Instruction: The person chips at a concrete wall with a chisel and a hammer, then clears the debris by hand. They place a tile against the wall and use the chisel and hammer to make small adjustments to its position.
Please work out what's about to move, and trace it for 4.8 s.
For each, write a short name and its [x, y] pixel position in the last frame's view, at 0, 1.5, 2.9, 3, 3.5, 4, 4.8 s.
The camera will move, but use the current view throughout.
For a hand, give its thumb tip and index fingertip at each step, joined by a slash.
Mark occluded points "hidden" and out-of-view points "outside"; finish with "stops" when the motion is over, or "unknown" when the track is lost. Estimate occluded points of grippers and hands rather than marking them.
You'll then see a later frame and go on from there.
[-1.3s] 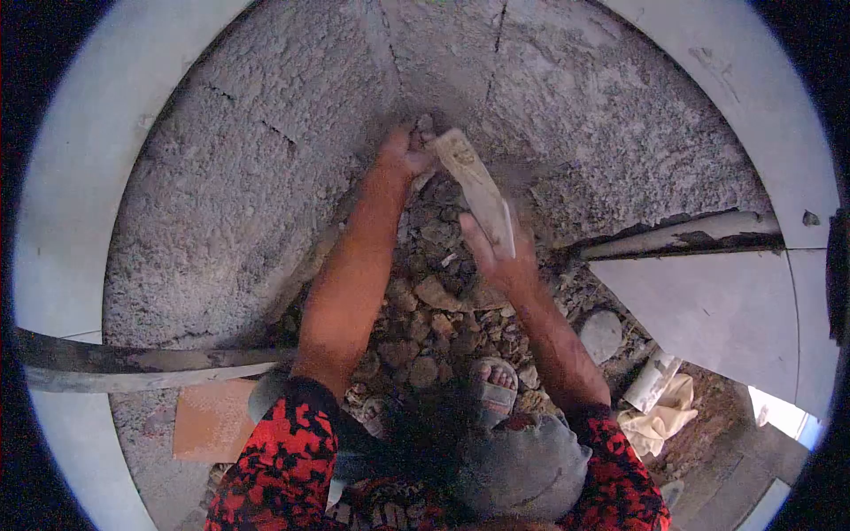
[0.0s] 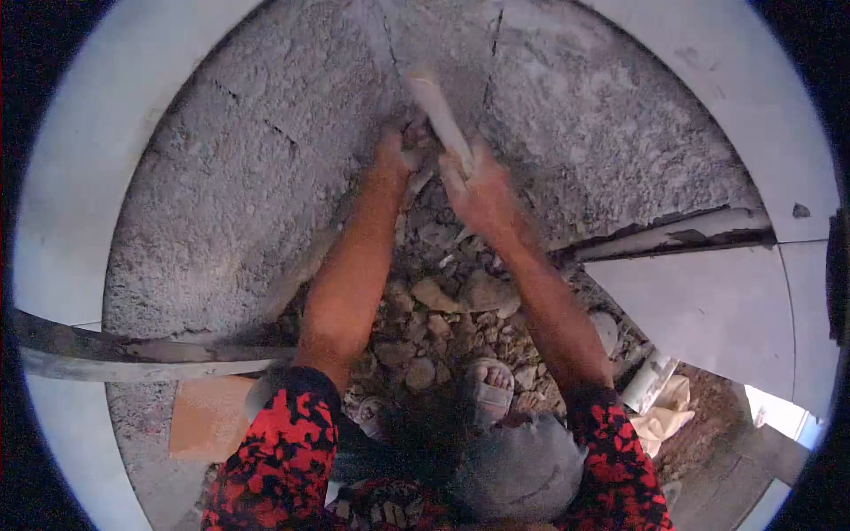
wooden hammer: [445, 126] [527, 205] [515, 290] [512, 288] [485, 272] [454, 193] [488, 257]
metal chisel: [417, 130] [414, 131] [415, 188] [418, 185] [421, 168] [423, 176] [428, 192]
left hand: [401, 118]/[416, 110] [400, 124]/[415, 118] [412, 209]/[415, 196] [421, 191]/[426, 186] [422, 166]/[430, 173] [434, 147]/[444, 154] [427, 184]/[438, 187]
right hand: [442, 167]/[463, 158] [450, 194]/[466, 179] [493, 309]/[506, 285] [493, 305]/[501, 302] [471, 293]/[485, 280] [456, 237]/[474, 212] [472, 275]/[488, 261]

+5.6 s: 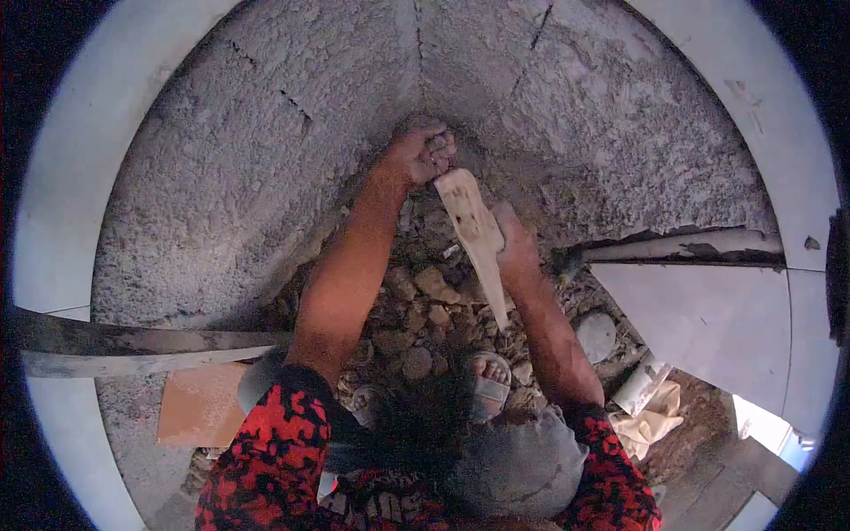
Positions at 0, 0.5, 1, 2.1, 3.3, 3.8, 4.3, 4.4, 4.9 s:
wooden hammer: [478, 239] [462, 163] [472, 164] [491, 262] [505, 239] [519, 276] [483, 262] stops
metal chisel: [436, 143] [438, 146] [439, 148] [447, 176] [447, 176] [454, 173] [441, 169] stops
left hand: [437, 129]/[444, 135] [438, 113]/[450, 116] [439, 130]/[452, 134] [449, 162]/[457, 171] [459, 176]/[466, 178] [453, 170]/[468, 175] [437, 166]/[459, 164] [436, 161]/[458, 158] [433, 169]/[454, 168]
right hand: [464, 243]/[481, 203] [475, 209]/[485, 191] [479, 210]/[495, 197] [485, 297]/[494, 281] [497, 277]/[505, 259] [504, 307]/[517, 290] [483, 301]/[493, 273] [482, 303]/[496, 265] [479, 311]/[495, 272]

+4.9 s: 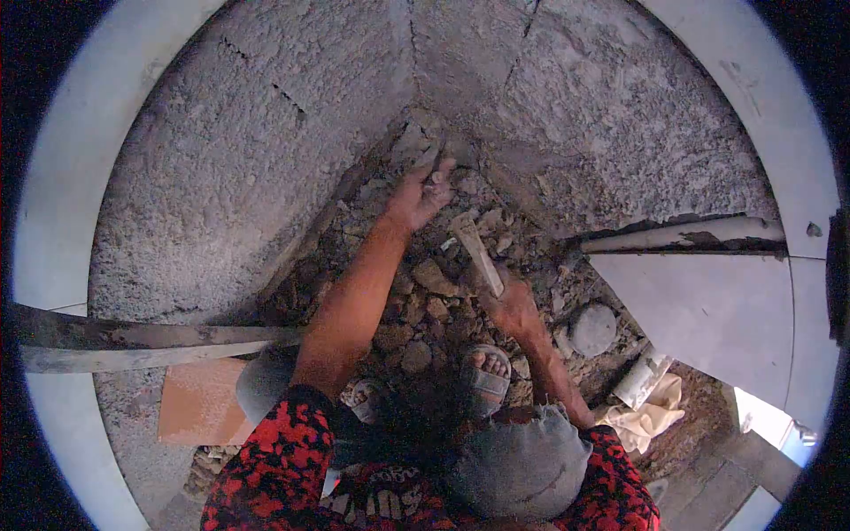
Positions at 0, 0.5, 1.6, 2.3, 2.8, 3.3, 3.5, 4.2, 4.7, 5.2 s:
wooden hammer: [479, 258] [476, 258] [487, 279] [479, 267] [453, 294] [460, 257] [451, 279] [496, 288] [477, 252] [503, 274]
left hand: [429, 161]/[450, 160] [428, 159]/[449, 158] [418, 160]/[433, 163] [429, 158]/[439, 161] [434, 159]/[446, 166] [439, 158]/[446, 166] [439, 156]/[448, 164] [446, 149]/[452, 156] [448, 148]/[453, 152] [436, 158]/[443, 167]
right hand: [477, 303]/[493, 263] [475, 313]/[486, 271] [485, 290]/[489, 253] [473, 294]/[485, 257] [471, 297]/[465, 257] [476, 272]/[471, 247] [478, 278]/[482, 253] [497, 258]/[496, 231] [492, 270]/[500, 242] [506, 297]/[516, 265]

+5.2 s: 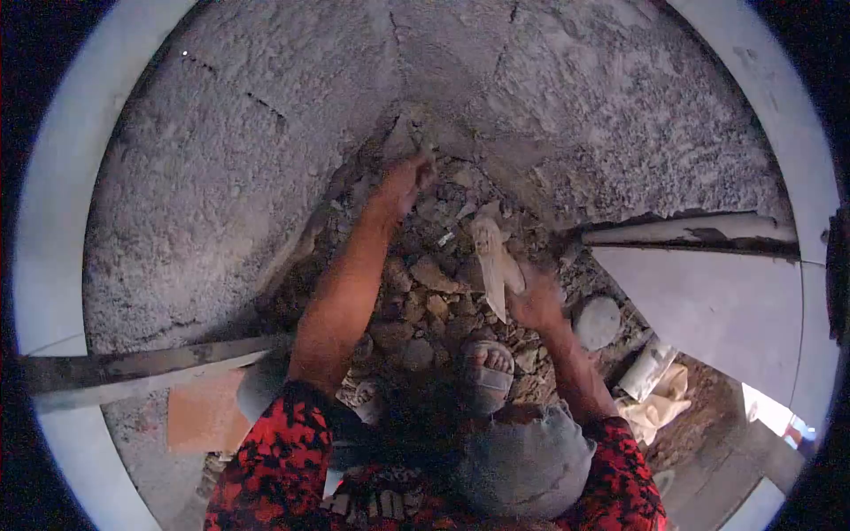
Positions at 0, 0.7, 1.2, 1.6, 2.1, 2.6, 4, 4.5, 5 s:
wooden hammer: [502, 269] [539, 327] [537, 349] stops
metal chisel: [420, 153] [441, 247] [517, 347] [565, 467] [519, 439] [506, 424] stops
large pale tile with terracotta back: [212, 412] [212, 412] [212, 412] [212, 412] [212, 412] [247, 411] [272, 455] [282, 481] [347, 490]
left hand: [428, 153]/[435, 161] [443, 238]/[448, 254] [517, 400]/[504, 383] outside/[448, 515] outside/[367, 526] [189, 409]/[167, 391] [253, 486]/[242, 478] outside outside
right hand: [506, 294]/[515, 260] [536, 355]/[556, 338] [518, 381]/[519, 366] [544, 471]/[558, 466] [506, 452]/[506, 448] [554, 510]/[556, 501] outside outside outside

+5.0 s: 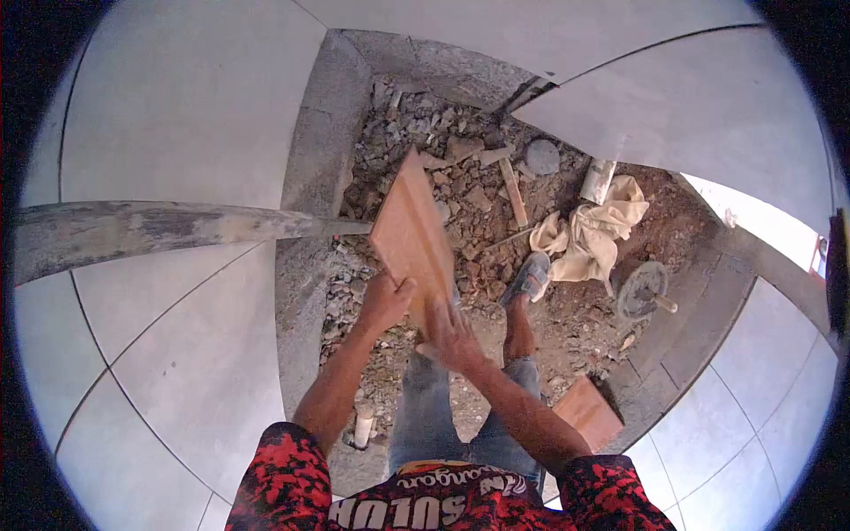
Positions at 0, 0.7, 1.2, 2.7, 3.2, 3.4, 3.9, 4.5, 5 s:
large pale tile with terracotta back: [416, 242] [450, 190] [446, 167] [438, 76] [437, 70] [433, 77] [436, 70] [438, 68] [446, 51]
left hand: [412, 281]/[406, 285] [425, 174]/[444, 188] [439, 177]/[449, 180] unknown
right hand: [424, 349]/[435, 307] [521, 245]/[516, 223] [511, 183]/[505, 167] [461, 72]/[450, 55] [465, 76]/[454, 57] [458, 79]/[445, 62] [467, 74]/[455, 60] [471, 77]/[461, 58] [464, 76]/[454, 57]

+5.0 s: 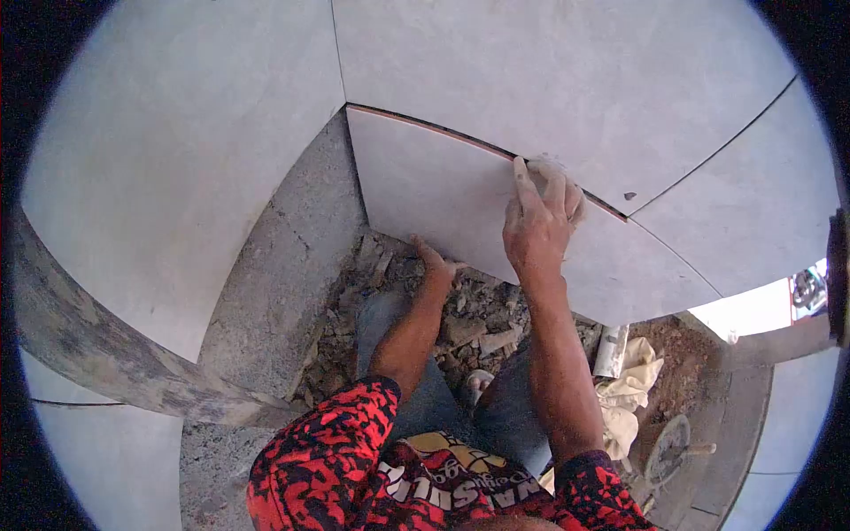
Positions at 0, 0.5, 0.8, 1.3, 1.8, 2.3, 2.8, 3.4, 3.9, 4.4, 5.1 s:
large pale tile with terracotta back: [462, 196] [463, 192] [466, 197] [475, 199] [461, 194] [466, 200] [490, 199] [524, 213] [484, 204] [458, 196] [462, 194]
right hand: [526, 198]/[523, 164] [522, 203]/[524, 167] [521, 208]/[525, 173] [526, 214]/[537, 177] [529, 214]/[538, 176] [539, 214]/[552, 176] [541, 216]/[555, 178] [479, 236]/[488, 206] [483, 233]/[498, 195] [503, 220]/[513, 182] [506, 215]/[520, 172]

